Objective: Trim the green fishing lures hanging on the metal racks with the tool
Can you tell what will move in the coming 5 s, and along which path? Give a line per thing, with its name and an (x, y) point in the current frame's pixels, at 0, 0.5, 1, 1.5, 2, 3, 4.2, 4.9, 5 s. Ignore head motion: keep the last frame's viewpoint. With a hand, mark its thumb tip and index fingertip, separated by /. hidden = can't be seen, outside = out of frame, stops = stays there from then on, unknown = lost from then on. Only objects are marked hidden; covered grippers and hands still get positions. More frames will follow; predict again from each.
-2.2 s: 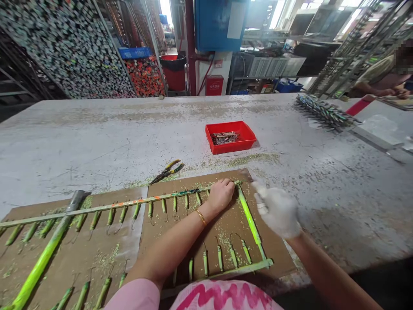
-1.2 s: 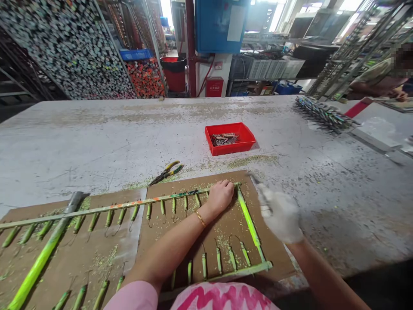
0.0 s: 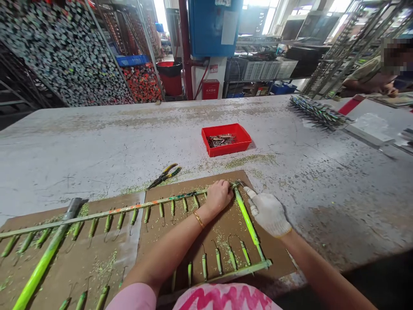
small metal hammer: (246, 189) (250, 187) (254, 180) (244, 189) (252, 182) (243, 187) (249, 184) (243, 189) (246, 191)

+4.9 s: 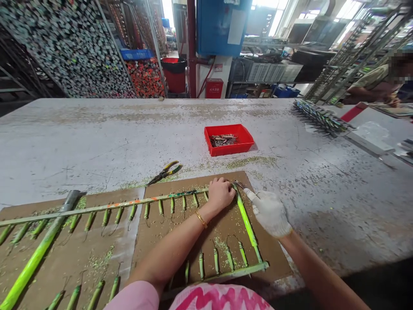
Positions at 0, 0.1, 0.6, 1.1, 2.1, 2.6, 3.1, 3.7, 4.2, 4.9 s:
small metal hammer: (245, 189) (247, 192) (254, 188) (256, 188) (256, 185) (247, 188) (259, 180) (255, 186) (244, 190) (246, 192)

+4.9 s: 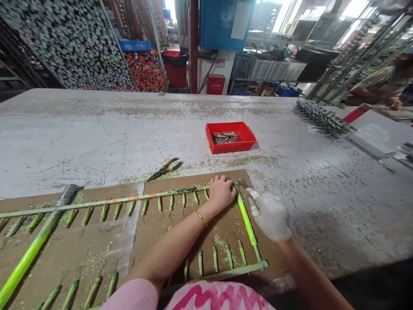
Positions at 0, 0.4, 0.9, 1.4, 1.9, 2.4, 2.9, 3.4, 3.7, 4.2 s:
small metal hammer: (247, 189) (252, 183) (246, 186) (253, 184) (249, 188) (248, 185) (254, 183) (246, 184) (274, 193) (298, 231)
metal rack with green lures: (121, 235) (123, 233) (123, 235) (123, 234) (122, 235) (123, 233) (123, 232) (122, 232) (123, 233) (112, 241)
left hand: (233, 186)/(230, 188) (233, 185)/(230, 188) (234, 186)/(230, 188) (234, 186)/(231, 188) (233, 185)/(231, 188) (234, 184)/(231, 187) (234, 184)/(230, 187) (233, 185)/(229, 186) (233, 187)/(230, 188) (221, 196)/(224, 197)
right hand: (255, 198)/(250, 188) (255, 199)/(252, 187) (255, 198)/(250, 188) (256, 198)/(252, 188) (255, 197)/(252, 187) (256, 198)/(252, 187) (257, 198)/(254, 187) (255, 196)/(251, 186) (277, 208)/(277, 195) (299, 246)/(302, 234)

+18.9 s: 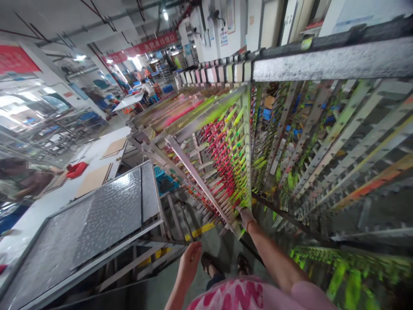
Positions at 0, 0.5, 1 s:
metal rack with green pegs: hidden (221, 171) (168, 179)
left hand: (204, 246)/(204, 244) (226, 227)/(226, 221) outside/(173, 290)

